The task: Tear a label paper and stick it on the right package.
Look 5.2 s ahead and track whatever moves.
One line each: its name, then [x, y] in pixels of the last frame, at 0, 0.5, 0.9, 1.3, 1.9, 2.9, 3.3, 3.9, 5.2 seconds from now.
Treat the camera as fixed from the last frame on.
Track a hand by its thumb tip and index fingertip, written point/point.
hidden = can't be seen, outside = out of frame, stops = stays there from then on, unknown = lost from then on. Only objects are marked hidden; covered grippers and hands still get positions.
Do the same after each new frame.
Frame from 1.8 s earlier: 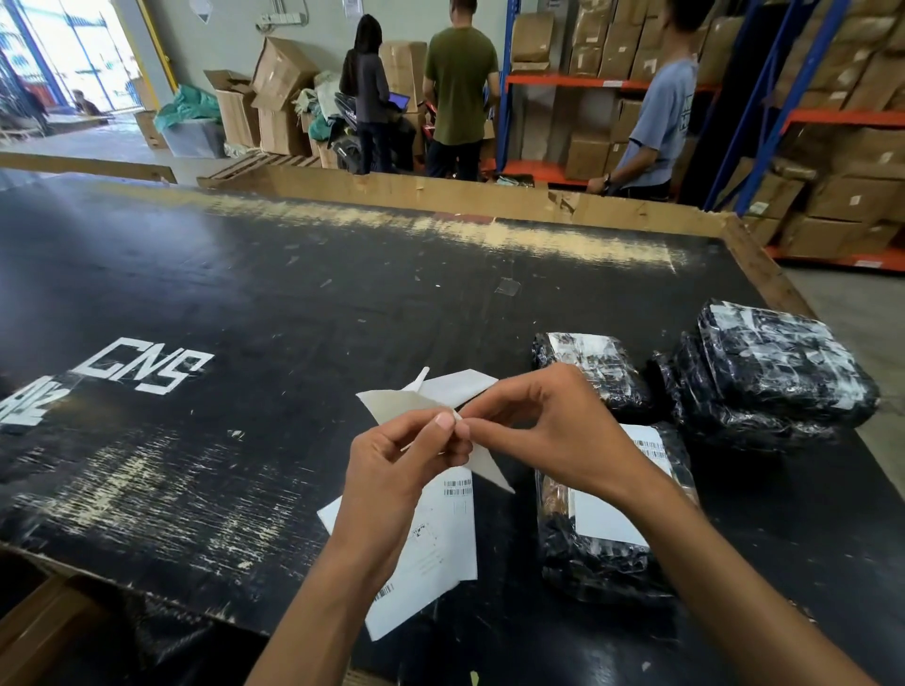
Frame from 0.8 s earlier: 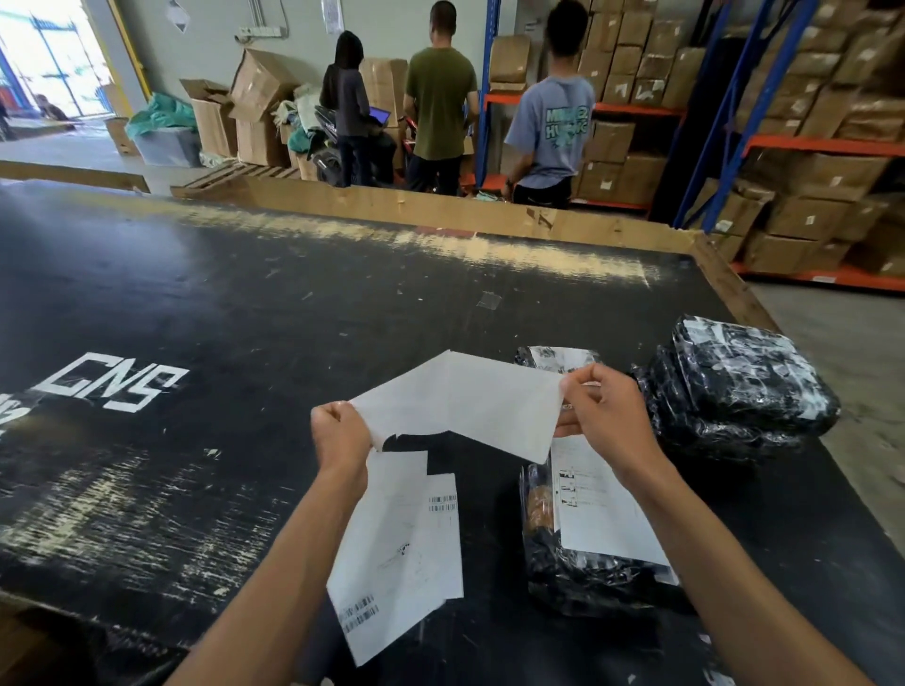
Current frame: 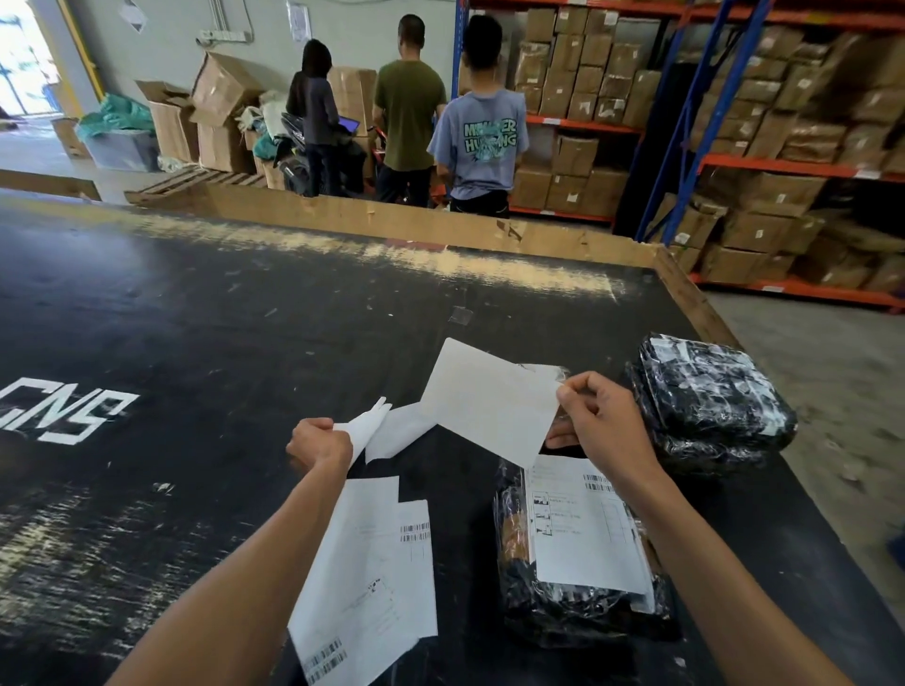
white shipping label: [491, 402] [495, 407] [519, 394] [516, 401] [523, 385] [580, 363] [560, 379] [549, 392] [543, 400]
white label backing sheet: [361, 429] [379, 420] [357, 438] stops
left hand: [329, 443]/[332, 422] [382, 400]/[384, 401] [461, 365]/[468, 393] [513, 383]/[511, 389] [483, 387]/[487, 380] [495, 349]/[484, 333] [513, 385]/[498, 362] [502, 397]/[498, 360] [498, 401]/[518, 375]
right hand: [561, 390]/[557, 405] [540, 394]/[537, 406] [488, 436]/[488, 440] [513, 440]/[510, 437] [515, 452]/[481, 426] [611, 357]/[613, 355] [585, 368]/[582, 367] [577, 387]/[574, 384] [555, 403]/[580, 374]

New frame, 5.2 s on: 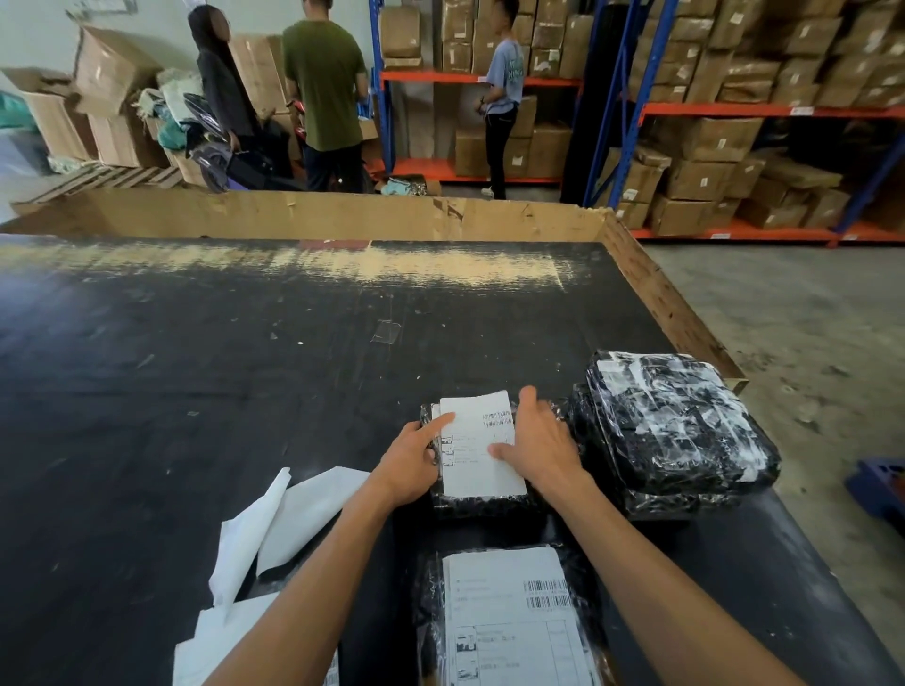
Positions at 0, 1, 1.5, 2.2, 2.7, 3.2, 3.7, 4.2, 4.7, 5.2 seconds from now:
white shipping label: [479, 446] [481, 447] [480, 449] [484, 450] [481, 451] [477, 450] [477, 451] [486, 447] outside outside
black plastic-wrapped package: [485, 460] [485, 460] [485, 460] [485, 460] [485, 460] [480, 459] [482, 463] [490, 475] outside outside
left hand: [426, 455]/[449, 414] [464, 498]/[448, 420] [452, 432]/[454, 402] [456, 419]/[471, 397] [442, 421]/[479, 392] [459, 435]/[421, 397] [434, 436]/[438, 438] [420, 421]/[394, 384] [450, 633]/[428, 565] [371, 655]/[380, 606]
right hand: [493, 449]/[521, 405] [494, 488]/[507, 402] [506, 442]/[496, 404] [508, 438]/[504, 391] [496, 447]/[512, 398] [490, 457]/[510, 403] [505, 456]/[511, 447] [535, 439]/[550, 389] [589, 683]/[591, 571] [468, 647]/[459, 555]

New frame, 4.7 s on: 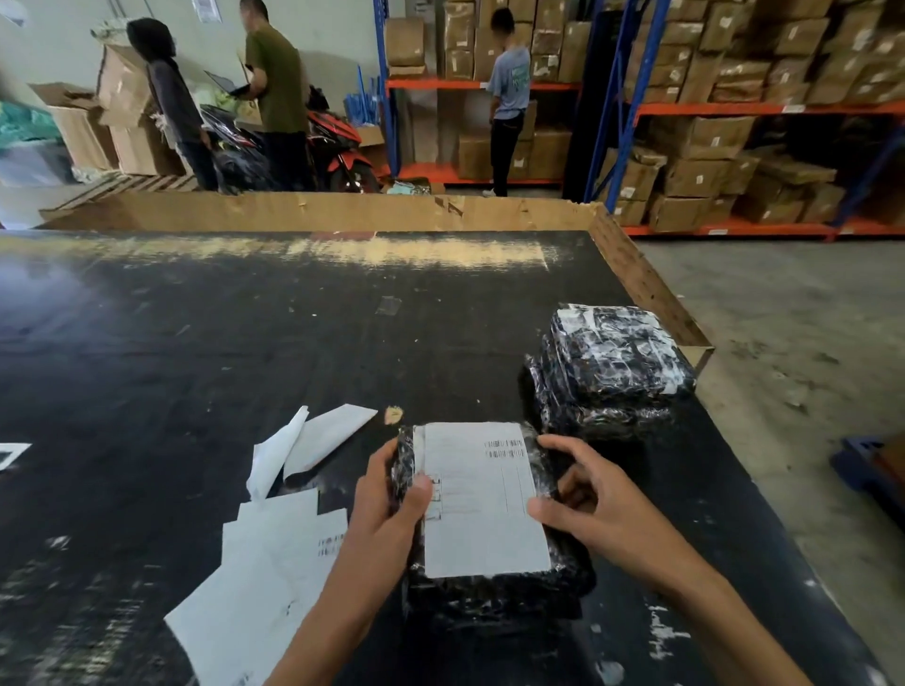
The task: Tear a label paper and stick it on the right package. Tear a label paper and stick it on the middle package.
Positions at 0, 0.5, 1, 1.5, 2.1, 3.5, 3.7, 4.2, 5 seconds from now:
white shipping label: hidden hidden [264, 644] [246, 656] [215, 566] [307, 468] [251, 482] [230, 498] [345, 395]
left hand: [427, 470]/[413, 430] [372, 481]/[379, 458] [233, 631]/[191, 590] [215, 628]/[193, 602] [134, 562]/[152, 550] [188, 494]/[214, 498] [185, 478]/[206, 477] [204, 456]/[241, 454] [213, 458]/[223, 431]
right hand: [523, 498]/[530, 434] [436, 461]/[432, 410] [271, 610]/[291, 563] [293, 608]/[285, 600] [229, 514]/[240, 501] [331, 396]/[331, 340] [230, 428]/[239, 406] [222, 469]/[221, 463] [396, 348]/[391, 354]

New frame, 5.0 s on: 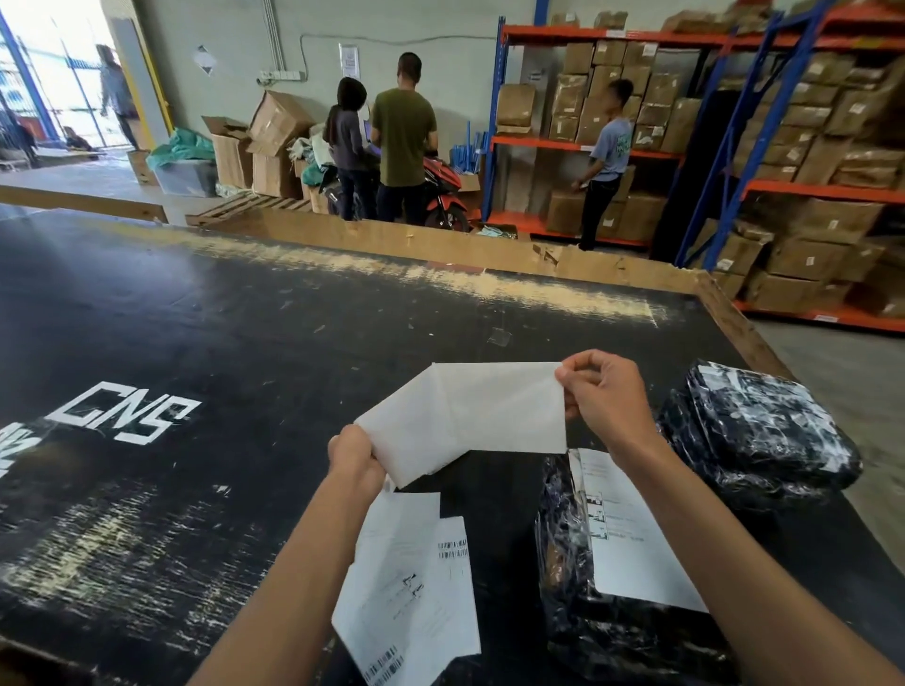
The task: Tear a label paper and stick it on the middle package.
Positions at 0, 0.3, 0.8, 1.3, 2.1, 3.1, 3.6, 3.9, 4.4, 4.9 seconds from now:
white shipping label: [501, 407] [524, 364] [504, 387] [508, 381] [738, 367] [777, 397] [769, 406] [763, 409] [761, 411] [751, 412]
white label backing sheet: [410, 429] [379, 451] [397, 431] [380, 444] stops
left hand: [372, 442]/[380, 421] [346, 440]/[353, 426] [373, 424]/[376, 407] [465, 346]/[481, 373] [688, 334]/[690, 335] [814, 405]/[741, 354] [770, 444]/[728, 376] [762, 449]/[726, 377] [761, 445]/[730, 362] [728, 381]/[699, 360]
right hand: [561, 372]/[558, 377] [593, 339]/[590, 341] [562, 357]/[561, 361] [535, 365]/[535, 364] [776, 434]/[773, 392] [793, 402]/[796, 414] [787, 410]/[802, 417] [780, 408]/[818, 386] [794, 394]/[776, 385] [789, 392]/[773, 394]

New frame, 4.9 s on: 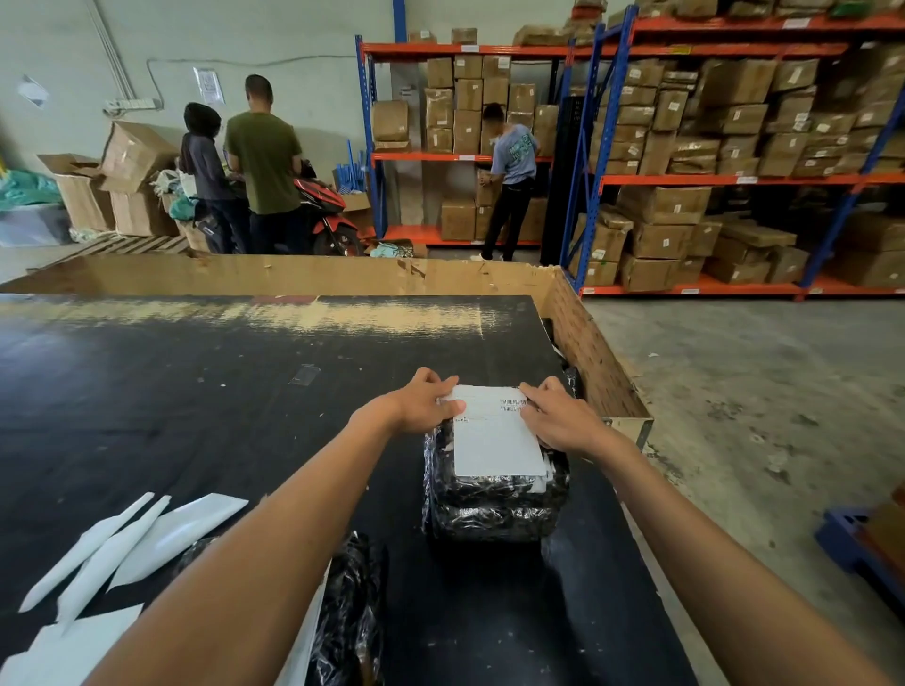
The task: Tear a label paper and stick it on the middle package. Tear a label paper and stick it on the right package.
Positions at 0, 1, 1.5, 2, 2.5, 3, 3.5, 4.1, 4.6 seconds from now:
white shipping label: [496, 430] [493, 428] [492, 428] [513, 406] [543, 531] [525, 641] [522, 658] [538, 656] [538, 656]
black plastic-wrapped package: [499, 447] [499, 447] [498, 445] [516, 426] [537, 569] [526, 685] outside stops
white shipping label: [45, 668] [45, 668] [45, 668] [45, 668] [45, 668] [45, 668] [45, 668] [45, 668] outside
left hand: [463, 403]/[452, 379] [451, 407]/[454, 387] [455, 426]/[431, 412] [466, 395]/[463, 365] [476, 528]/[454, 484] [461, 653]/[429, 604] [471, 636]/[446, 572] [74, 603]/[120, 568] outside
right hand: [522, 404]/[520, 405] [532, 425]/[521, 404] [523, 426]/[532, 439] [536, 425]/[543, 402] [580, 557]/[589, 518] [559, 674]/[559, 631] [553, 628]/[562, 576] [195, 564]/[197, 523] outside

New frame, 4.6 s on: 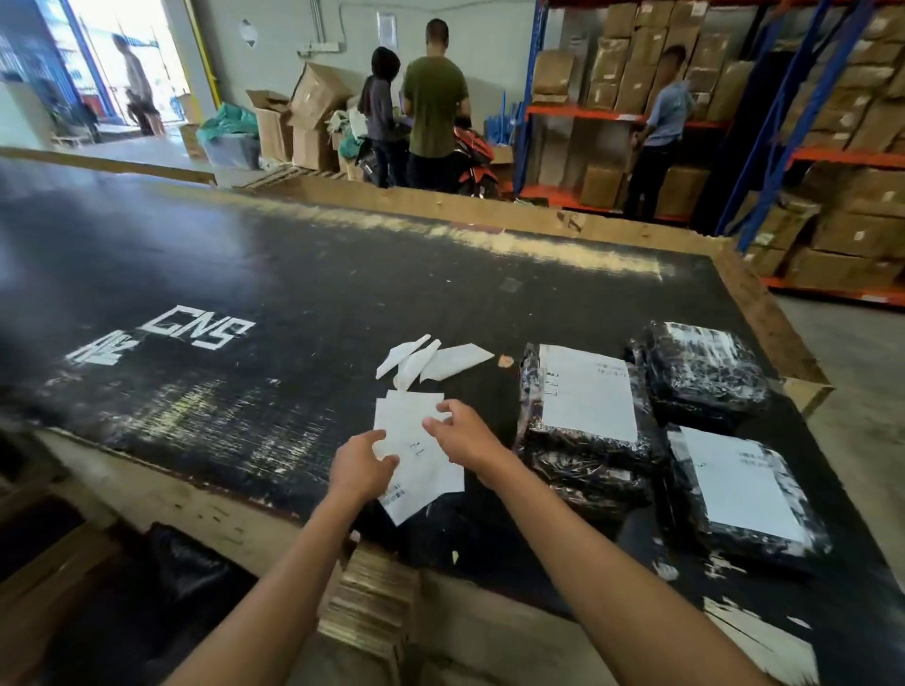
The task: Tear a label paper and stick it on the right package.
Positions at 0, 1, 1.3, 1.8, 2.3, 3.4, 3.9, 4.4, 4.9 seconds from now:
white shipping label: [413, 467] [420, 433] [431, 405] [443, 403] [453, 410] [403, 438] [403, 439] [404, 434] [398, 426]
left hand: [396, 458]/[382, 436] [367, 421]/[371, 422] [352, 405]/[364, 397] [330, 392]/[356, 401] [347, 401]/[368, 413] [361, 386]/[384, 398] [368, 387]/[386, 404] [373, 397]/[393, 406] [366, 411]/[381, 420]
right hand: [422, 419]/[435, 406] [433, 393]/[437, 394] [433, 356]/[434, 356] [429, 347]/[428, 348] [439, 353]/[437, 355] [372, 406]/[377, 397] [391, 400]/[388, 407] [394, 405]/[395, 415] [398, 401]/[395, 411]

